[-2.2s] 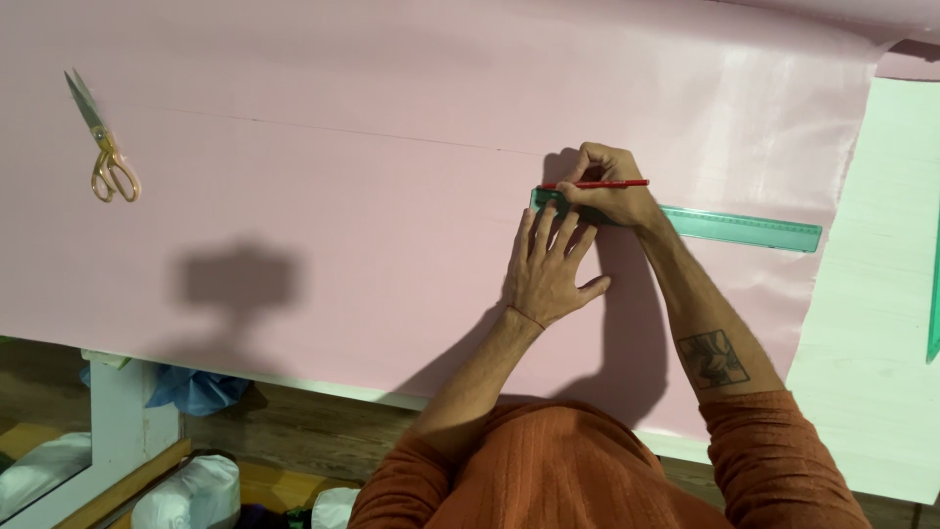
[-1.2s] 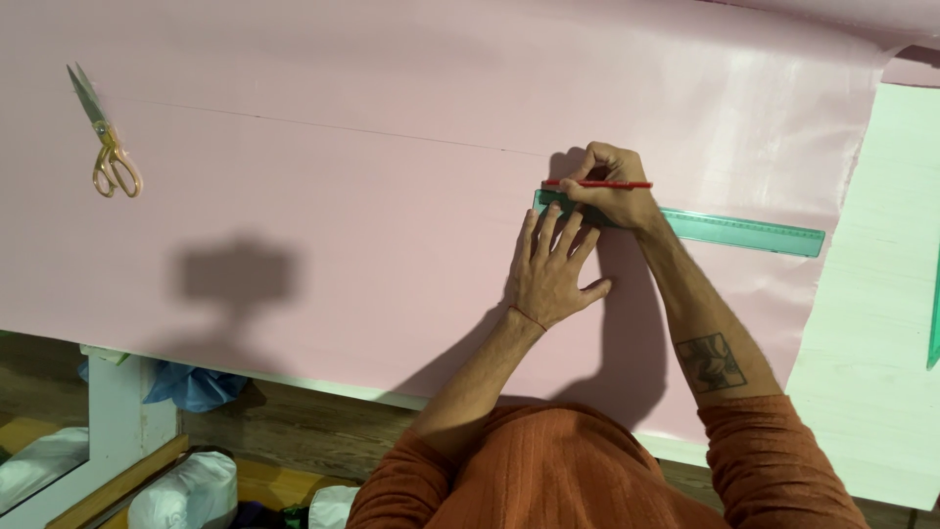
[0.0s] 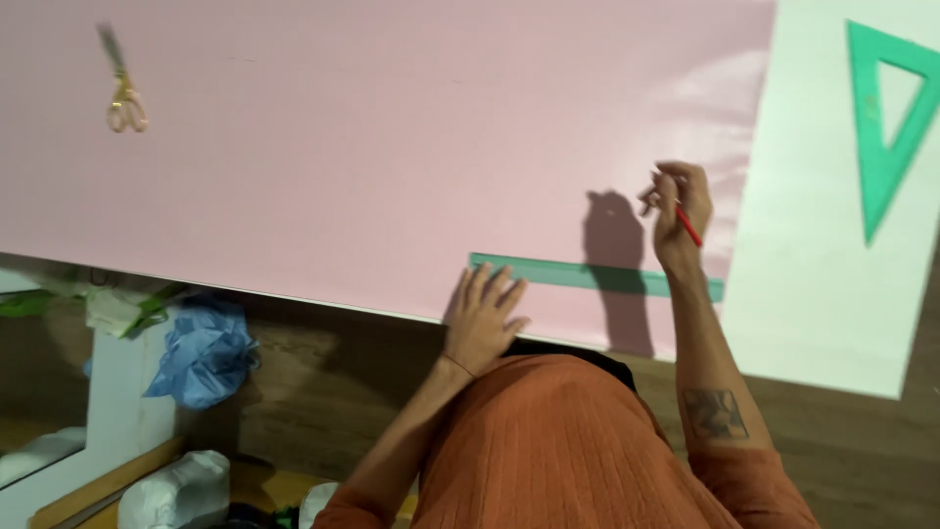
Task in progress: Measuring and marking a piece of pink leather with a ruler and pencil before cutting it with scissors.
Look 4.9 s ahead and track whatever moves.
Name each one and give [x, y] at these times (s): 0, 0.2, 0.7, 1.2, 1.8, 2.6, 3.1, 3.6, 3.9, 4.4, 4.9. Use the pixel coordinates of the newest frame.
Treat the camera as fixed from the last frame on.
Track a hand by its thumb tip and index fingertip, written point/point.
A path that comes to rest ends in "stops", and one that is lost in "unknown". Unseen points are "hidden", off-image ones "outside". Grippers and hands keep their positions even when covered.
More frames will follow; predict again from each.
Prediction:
green straight ruler: [596, 278] [593, 285] [599, 272] [604, 273] [610, 277] [642, 293] [629, 289] stops
red pencil: [684, 220] [746, 309] [733, 349] [737, 349] [739, 353] [565, 258] [556, 260] [556, 257] [558, 257] [560, 253] [564, 246]
left hand: [529, 320]/[521, 278] [520, 309]/[514, 281] [527, 299]/[526, 283] [523, 297]/[521, 283] [530, 298]/[526, 280] [574, 353]/[551, 294] stops
right hand: [665, 173]/[662, 166] [731, 269]/[735, 264] [699, 326]/[730, 297] [704, 325]/[734, 296] [705, 330]/[735, 301] [528, 259]/[543, 256] [520, 260]/[537, 258] [521, 258]/[537, 257] [522, 257]/[537, 257] [525, 256]/[538, 256] [530, 249]/[543, 249]

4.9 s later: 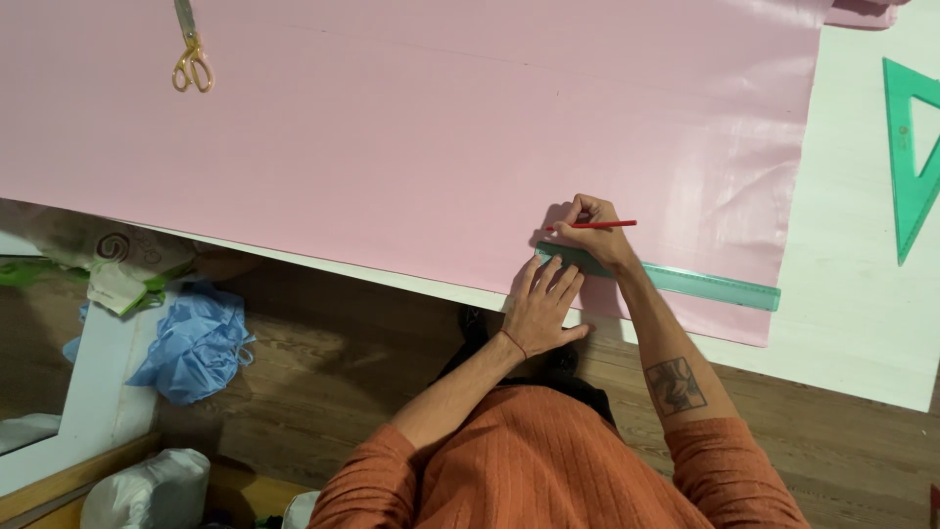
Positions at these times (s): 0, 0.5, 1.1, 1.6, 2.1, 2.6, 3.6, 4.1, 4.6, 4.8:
red pencil: [593, 225] [592, 223] [622, 212] [628, 208] [629, 208] [634, 207] [629, 209] [607, 220] [582, 233] [584, 234]
right hand: [558, 226]/[571, 226] [559, 224]/[573, 225] [586, 201]/[602, 211] [601, 192]/[615, 205] [604, 191]/[618, 206] [607, 190]/[621, 203] [593, 197]/[609, 206] [571, 214]/[589, 216] [548, 234]/[561, 233] [550, 234]/[565, 233]

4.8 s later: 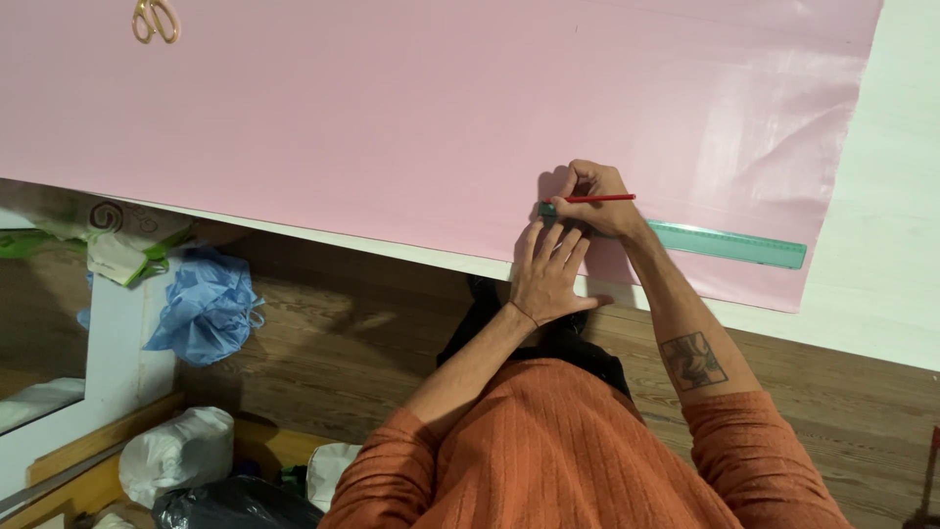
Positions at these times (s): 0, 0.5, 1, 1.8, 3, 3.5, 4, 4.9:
green straight ruler: [671, 237] [671, 237] [669, 237] [673, 236] [547, 144] [559, 140] stops
red pencil: [590, 198] [595, 197] [593, 197] [598, 193] [653, 174] [643, 178] [647, 177] [654, 94]
left hand: [606, 304]/[582, 240] [608, 307]/[582, 240] [604, 307]/[581, 240] [611, 305]/[583, 239] [558, 138]/[560, 49] [554, 173]/[574, 64] stops
right hand: [554, 199]/[570, 198] [556, 198]/[572, 198] [556, 197]/[574, 197] [558, 196]/[575, 196] [618, 159]/[635, 170] [609, 165]/[627, 173] [613, 165]/[629, 174] [636, 73]/[637, 74]

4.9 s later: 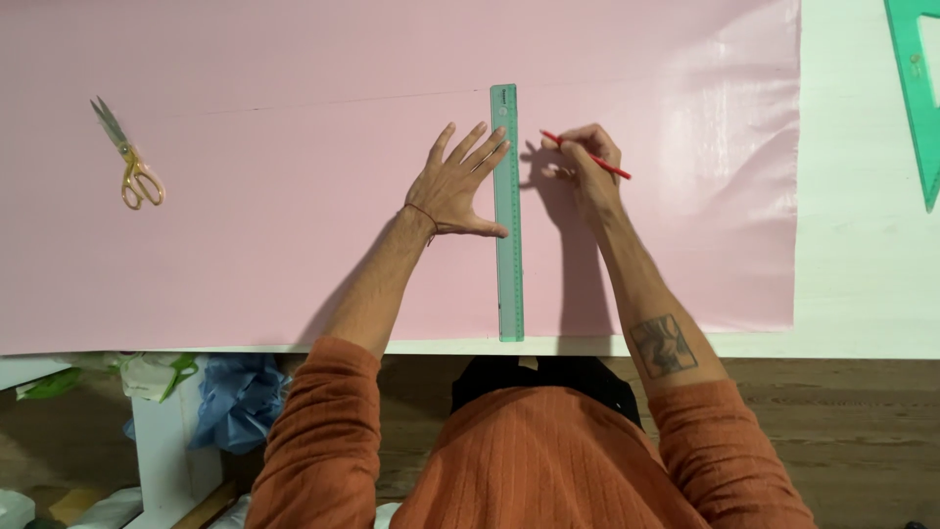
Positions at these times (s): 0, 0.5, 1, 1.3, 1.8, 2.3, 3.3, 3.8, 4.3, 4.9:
green straight ruler: [508, 215] [505, 212] [506, 216] [508, 210] [505, 239] [497, 237] [510, 135] stops
red pencil: [586, 154] [550, 111] [558, 168] [564, 351] [620, 324] [623, 319] [596, 328] [542, 307] stops
pink leather sheet: [399, 147] [399, 147] [399, 147] [399, 147] [398, 155] [393, 168] [405, 175] stops
left hand: [508, 243]/[506, 141] [505, 243]/[503, 141] [506, 243]/[506, 143] [510, 239]/[509, 138] [503, 269]/[506, 170] [497, 265]/[505, 163] [507, 174]/[514, 62] stops
right hand: [564, 138]/[566, 138] [537, 96]/[540, 100] [542, 158]/[549, 164] [545, 335]/[555, 341] [606, 305]/[602, 274] [637, 301]/[614, 263] [596, 300]/[594, 275] [525, 287]/[512, 263] stops

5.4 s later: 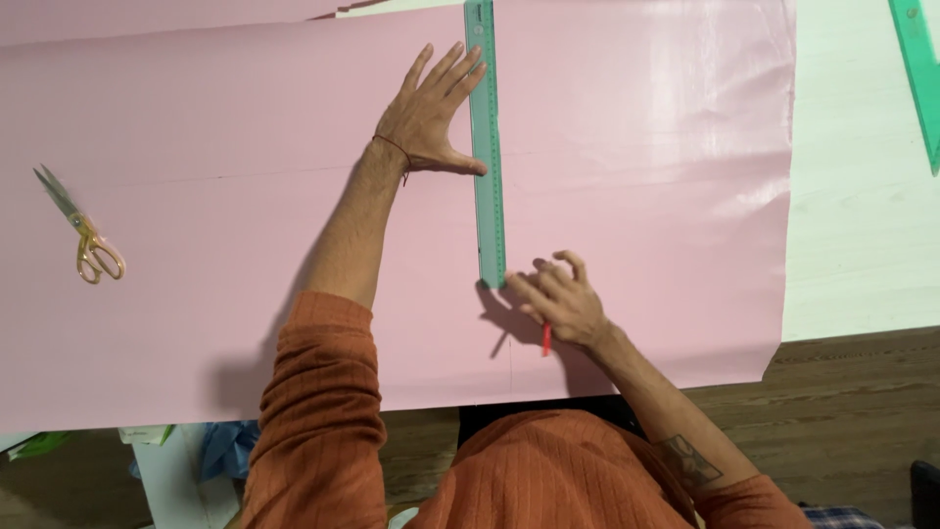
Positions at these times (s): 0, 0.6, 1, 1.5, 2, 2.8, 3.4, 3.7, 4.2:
green straight ruler: [486, 144] [479, 153] [475, 150] [475, 154] [449, 175] [385, 296] [443, 262] [439, 225] [450, 227]
red pencil: [548, 323] [521, 53] [507, 54] [581, 236] [598, 256] [615, 235] [603, 296] [607, 307] [598, 258]
left hand: [487, 185]/[483, 66] [479, 190]/[475, 71] [477, 189]/[471, 72] [477, 187]/[471, 74] [453, 200]/[432, 114] [431, 323]/[383, 283] [440, 323]/[423, 277] [438, 279]/[419, 233] [430, 286]/[404, 244]
right hand: [517, 297]/[506, 273] [511, 40]/[513, 41] [502, 40]/[502, 46] [562, 225]/[561, 219] [593, 253]/[575, 221] [601, 231]/[594, 202] [580, 289]/[576, 268] [591, 301]/[588, 278] [561, 256]/[574, 222]

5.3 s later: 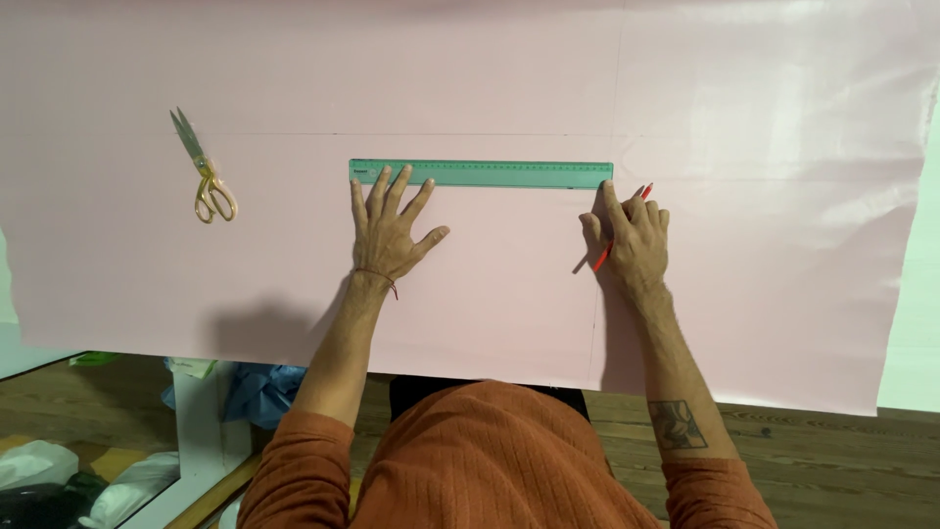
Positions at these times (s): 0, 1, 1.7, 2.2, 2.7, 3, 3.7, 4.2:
green straight ruler: [482, 173] [522, 177] [506, 172] stops
red pencil: [623, 228] [435, 142] [428, 137] [436, 121] [444, 125] [436, 132] [434, 136] [424, 139]
left hand: [449, 233]/[430, 184] [480, 242]/[467, 209] [471, 235]/[457, 210] [476, 238]/[463, 201] [475, 238]/[454, 189] stops
right hand: [584, 218]/[609, 184] [395, 147]/[411, 143] [389, 143]/[401, 139] [396, 123]/[408, 122] [402, 131]/[414, 130] [397, 139]/[408, 138] [395, 145]/[407, 143] [386, 146]/[398, 143]

